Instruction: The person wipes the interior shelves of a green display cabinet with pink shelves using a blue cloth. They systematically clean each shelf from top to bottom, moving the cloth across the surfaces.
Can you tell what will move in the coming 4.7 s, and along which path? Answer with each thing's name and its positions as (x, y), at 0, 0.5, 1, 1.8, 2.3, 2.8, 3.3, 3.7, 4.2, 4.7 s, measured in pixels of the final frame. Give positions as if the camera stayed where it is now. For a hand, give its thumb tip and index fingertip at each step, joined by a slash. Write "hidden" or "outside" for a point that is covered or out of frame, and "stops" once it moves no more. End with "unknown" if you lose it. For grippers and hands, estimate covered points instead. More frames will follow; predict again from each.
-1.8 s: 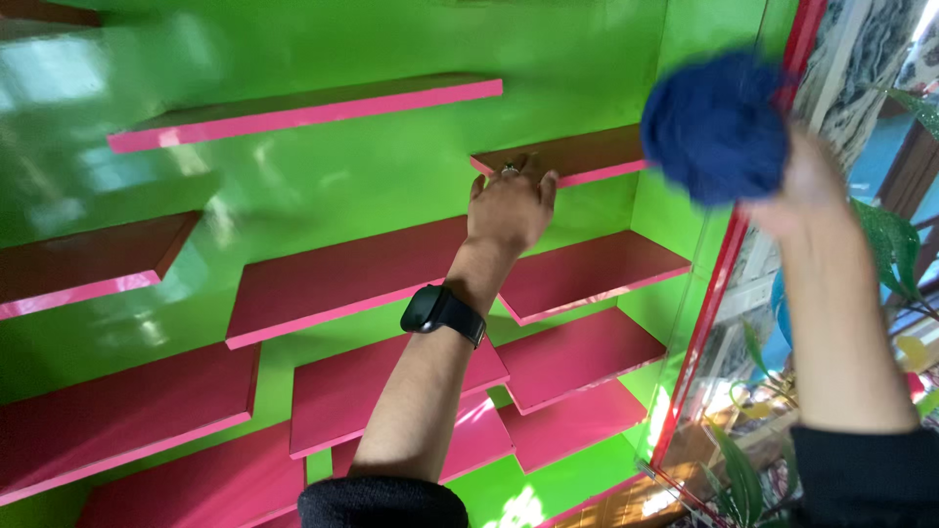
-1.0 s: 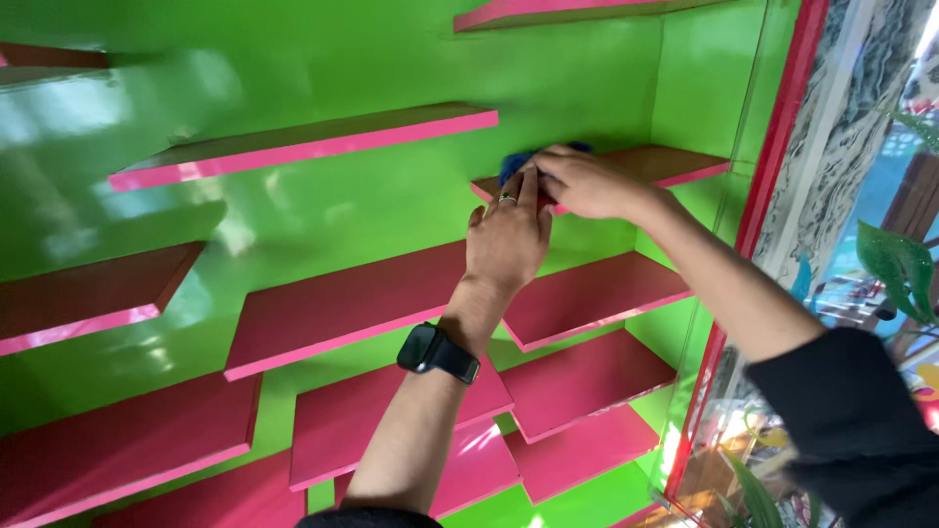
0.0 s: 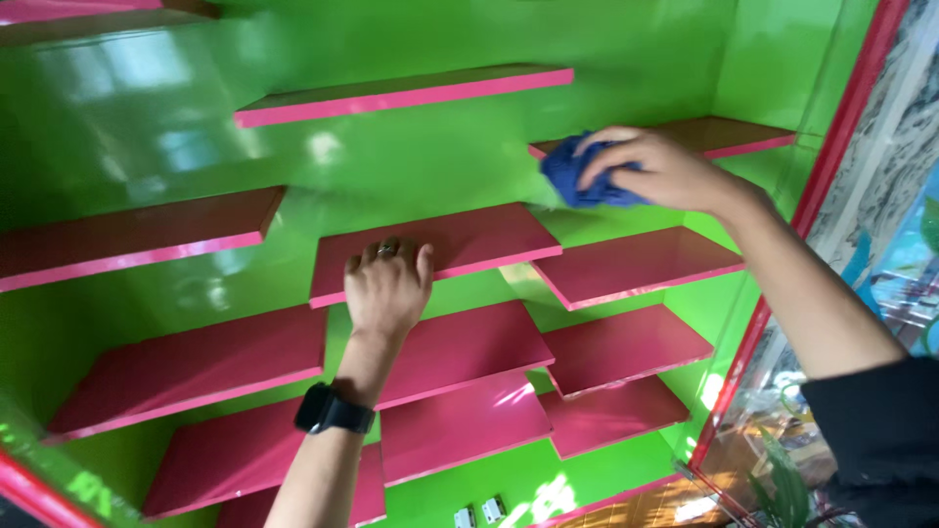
blue cloth: (584, 172) (466, 217) (441, 223) (413, 231) (523, 232) (472, 239) (472, 213) (518, 209) (561, 260) (432, 350)
left hand: (423, 247)/(406, 255) (420, 249)/(408, 248) (366, 322)/(374, 282) (362, 281)/(329, 237) (387, 299)/(341, 237) (363, 310)/(346, 254) (373, 315)/(348, 267) (370, 316)/(353, 268) (363, 318)/(346, 269) (422, 354)/(380, 302)
right hand: (615, 183)/(589, 187) (446, 228)/(437, 215) (437, 227)/(425, 219) (405, 244)/(392, 230) (520, 264)/(479, 246) (495, 276)/(436, 249) (408, 239)/(407, 231) (495, 216)/(488, 205) (550, 232)/(546, 214) (438, 333)/(433, 302)

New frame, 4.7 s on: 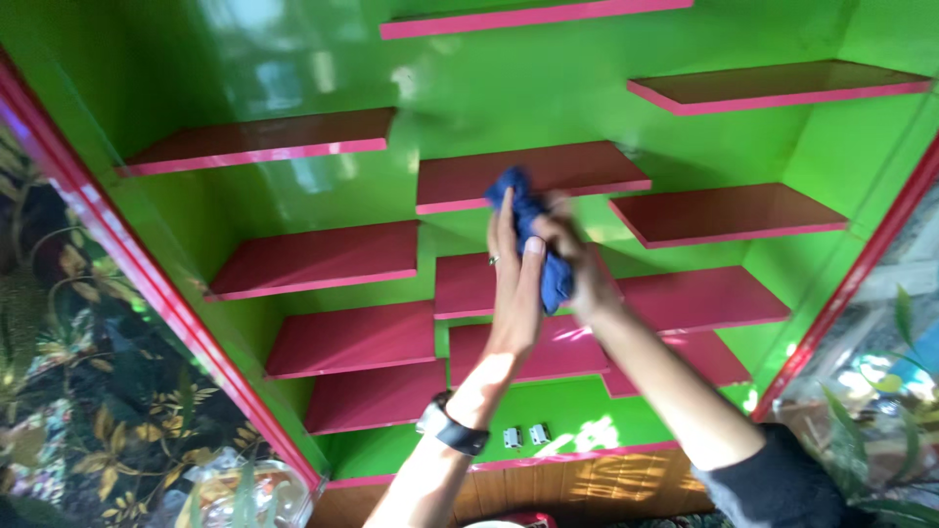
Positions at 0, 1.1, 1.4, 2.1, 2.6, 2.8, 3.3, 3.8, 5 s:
blue cloth: (534, 239) (421, 234) (473, 289) (525, 198) (563, 195) (637, 188) (551, 160) (614, 156) hidden
left hand: (528, 238)/(497, 196) (405, 225)/(411, 209) (451, 265)/(460, 261) (510, 216)/(498, 165) (499, 202)/(493, 177) (495, 201)/(490, 176) (503, 202)/(497, 165) (501, 200)/(511, 147) (509, 204)/(525, 136)
right hand: (544, 222)/(536, 205) (533, 166)/(540, 168) (526, 216)/(508, 197) (552, 213)/(528, 175) (552, 217)/(539, 182) (632, 208)/(614, 172) (549, 168)/(556, 146) (603, 157)/(611, 140) (522, 164)/(533, 160)

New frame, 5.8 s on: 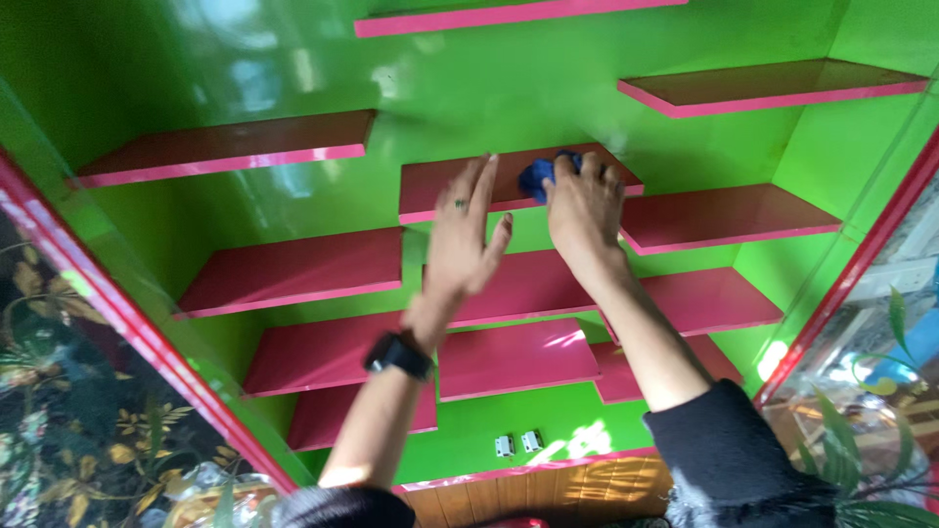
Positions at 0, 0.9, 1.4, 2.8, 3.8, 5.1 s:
blue cloth: (546, 175) (519, 163) (412, 205) (476, 271) (513, 159) (484, 159)
left hand: (508, 222)/(490, 153) (511, 169)/(503, 160) (416, 196)/(402, 191) (466, 293)/(479, 260) (480, 195)/(458, 159) (473, 196)/(450, 156)
right hand: (547, 180)/(564, 162) (579, 149)/(574, 168) (574, 148)/(578, 175) (568, 148)/(570, 151) (526, 166)/(530, 159) (503, 166)/(499, 158)

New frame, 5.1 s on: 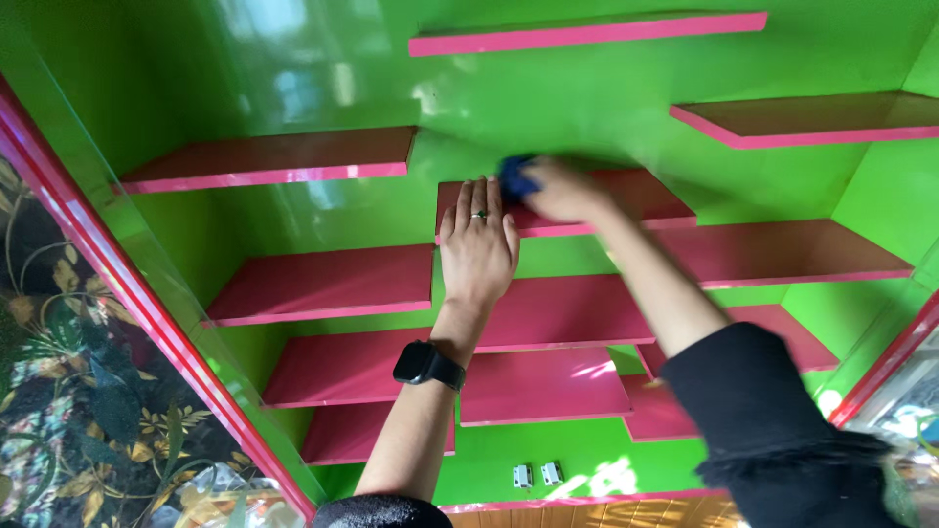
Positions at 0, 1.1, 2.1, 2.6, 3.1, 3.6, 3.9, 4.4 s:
blue cloth: (518, 179) (414, 208) (613, 217) (623, 215) (745, 243) (808, 234) (869, 257) (801, 255)
left hand: (509, 218)/(488, 177) (479, 313)/(469, 256) (495, 212)/(483, 187) (494, 206)/(487, 192) (680, 287)/(684, 248) (700, 270)/(692, 237) stops
right hand: (537, 187)/(534, 179) (423, 221)/(421, 218) (630, 234)/(608, 197) (662, 223)/(635, 189) (731, 245)/(757, 221) (761, 245)/(770, 250) (792, 245)/(811, 250) (779, 220)/(793, 231)

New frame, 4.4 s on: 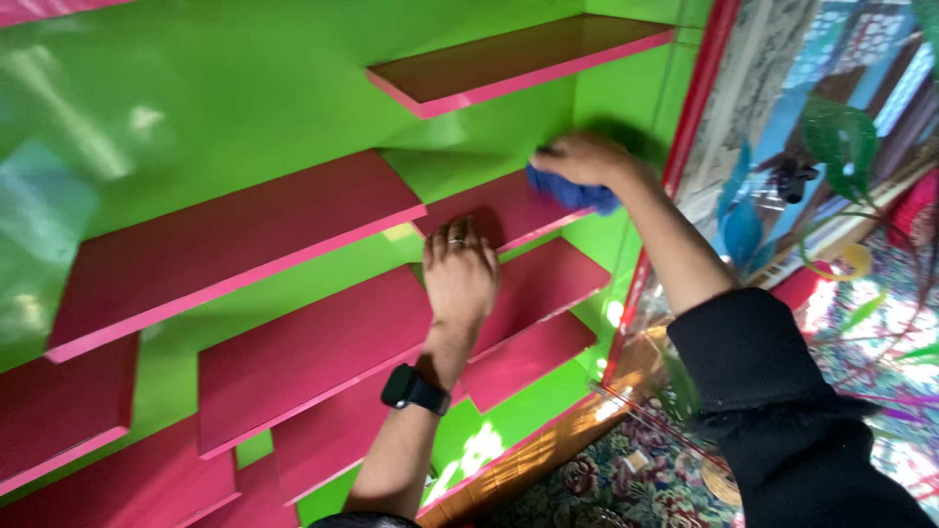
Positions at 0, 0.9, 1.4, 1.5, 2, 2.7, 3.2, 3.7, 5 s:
blue cloth: (569, 186) (457, 215) (560, 206) (556, 202) (597, 183) (455, 294) (471, 324) (465, 391) (472, 379)
left hand: (485, 239)/(466, 214) (456, 335)/(438, 280) (481, 260)/(454, 216) (483, 261)/(458, 220) (476, 263)/(459, 232) (418, 301)/(415, 263) (353, 344)/(357, 346) (517, 401)/(494, 349) (376, 440)/(358, 416)
right hand: (540, 160)/(558, 164) (451, 215)/(454, 200) (552, 240)/(538, 201) (552, 243)/(537, 208) (601, 216)/(586, 184) (474, 303)/(462, 259) (553, 238)/(539, 236) (427, 263)/(416, 264) (502, 356)/(474, 346)

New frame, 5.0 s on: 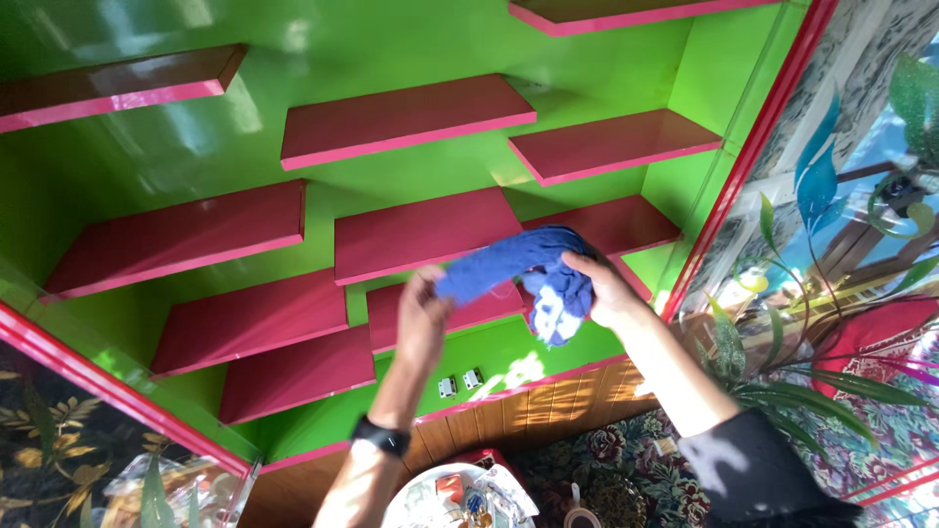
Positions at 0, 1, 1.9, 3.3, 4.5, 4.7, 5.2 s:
blue cloth: (536, 273) (541, 258) (650, 145) (628, 201) (507, 245) (487, 246) (431, 234)
left hand: (455, 299)/(447, 277) (542, 251)/(527, 218) (549, 179)/(541, 155) (550, 182)/(540, 163) (430, 254)/(413, 227) (423, 257)/(409, 231) (373, 260)/(353, 243)
right hand: (564, 257)/(541, 254) (565, 258)/(578, 213) (624, 142)/(628, 141) (628, 149)/(639, 140) (512, 248)/(491, 239) (481, 227)/(469, 213) (437, 231)/(433, 215)

